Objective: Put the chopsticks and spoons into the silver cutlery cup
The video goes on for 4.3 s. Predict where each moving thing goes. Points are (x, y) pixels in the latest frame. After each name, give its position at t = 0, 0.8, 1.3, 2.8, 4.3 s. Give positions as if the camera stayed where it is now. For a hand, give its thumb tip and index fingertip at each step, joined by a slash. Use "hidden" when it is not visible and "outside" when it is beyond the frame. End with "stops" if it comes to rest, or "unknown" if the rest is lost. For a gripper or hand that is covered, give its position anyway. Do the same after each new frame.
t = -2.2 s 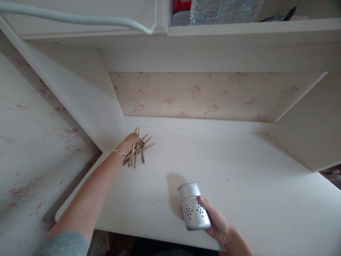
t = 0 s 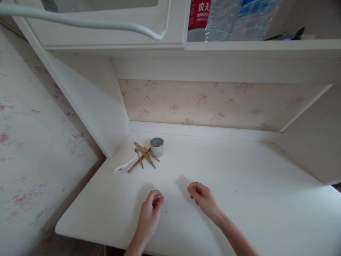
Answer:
left hand: (163, 196)/(162, 199) (174, 200)/(169, 209) stops
right hand: (188, 187)/(188, 192) (200, 201)/(203, 211) stops

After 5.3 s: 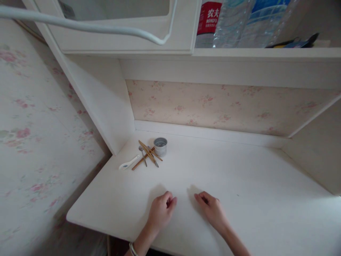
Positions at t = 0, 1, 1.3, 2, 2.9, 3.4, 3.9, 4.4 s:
silver perforated cutlery cup: (160, 146) (172, 148) (204, 171) (215, 191) (215, 191) (213, 189) (212, 188) (208, 191)
bundle of wooden chopsticks: (148, 154) (148, 154) (148, 154) (149, 153) (172, 177) (174, 174) hidden hidden
light wooden chopstick: hidden hidden hidden hidden hidden hidden (165, 175) (198, 160)
long thin metal spoon: (143, 156) (143, 156) (143, 156) hidden (164, 181) hidden hidden hidden
metal spoon with wide handle: (153, 159) (153, 159) (153, 159) (154, 161) (179, 189) stops
left hand: (175, 198)/(171, 206) (173, 197)/(169, 206) (172, 195)/(168, 204) (156, 152)/(151, 148) (178, 183)/(176, 172) (170, 176)/(170, 171) (169, 172)/(168, 172) (202, 162)/(200, 160)
right hand: (195, 194)/(196, 203) (177, 151)/(176, 150) (211, 178)/(210, 176) (228, 209)/(231, 197) (225, 209)/(226, 200) (209, 199)/(217, 187) (206, 199)/(215, 188) (204, 203)/(212, 188)

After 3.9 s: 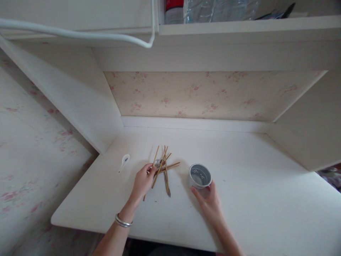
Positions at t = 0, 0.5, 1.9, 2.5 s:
light wooden chopstick: (152, 169) (179, 152) (196, 163) (195, 162)
left hand: (156, 166)/(156, 166) (183, 153)/(182, 151) (197, 166)/(199, 167) (191, 173)/(190, 165)

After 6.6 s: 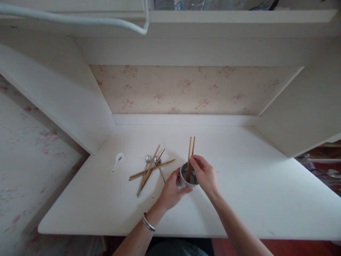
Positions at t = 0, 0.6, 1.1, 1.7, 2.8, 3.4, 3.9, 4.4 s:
light wooden chopstick: (151, 164) (151, 164) (151, 164) (151, 164) (149, 157) (178, 145) (186, 156) (188, 158)
left hand: (193, 190)/(186, 169) (193, 191)/(187, 169) (193, 191)/(187, 169) (191, 187)/(188, 168) (151, 159)/(150, 161) (183, 148)/(180, 147) (189, 158)/(189, 160) (189, 163)/(187, 160)
right hand: (191, 158)/(190, 158) (192, 158)/(189, 159) (191, 159)/(188, 159) (187, 185)/(198, 165) (186, 185)/(192, 169) stops

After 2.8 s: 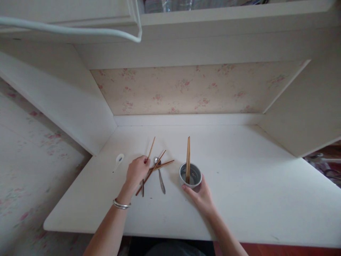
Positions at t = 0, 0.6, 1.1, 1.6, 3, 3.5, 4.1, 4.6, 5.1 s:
light wooden chopstick: (148, 158) (175, 146) (184, 156) (186, 158) (190, 156) stops
brown wooden chopstick: (151, 172) (151, 172) (151, 172) (151, 172) (151, 174) (152, 165) (196, 148) (196, 155) (192, 156)
left hand: (150, 159)/(149, 162) (179, 148)/(177, 148) (186, 158)/(186, 160) (186, 164)/(185, 160) unknown
right hand: (184, 186)/(191, 169) (184, 185)/(191, 168) (184, 185)/(191, 169) (184, 185)/(191, 168) (149, 174)/(152, 175) (152, 170)/(151, 171) (189, 156)/(192, 147) (194, 158)/(191, 159) (195, 163)/(192, 157)

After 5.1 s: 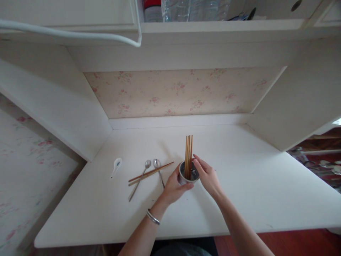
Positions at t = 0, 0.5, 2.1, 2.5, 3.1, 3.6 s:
light wooden chopstick: (150, 174) (150, 174) (174, 144) (187, 157) stops
left hand: (195, 186)/(188, 164) (182, 182)/(183, 169) (177, 144)/(175, 144) (187, 159)/(188, 161) (187, 161)/(189, 161) (188, 174)/(186, 162)
right hand: (194, 162)/(191, 157) (186, 181)/(191, 164) stops

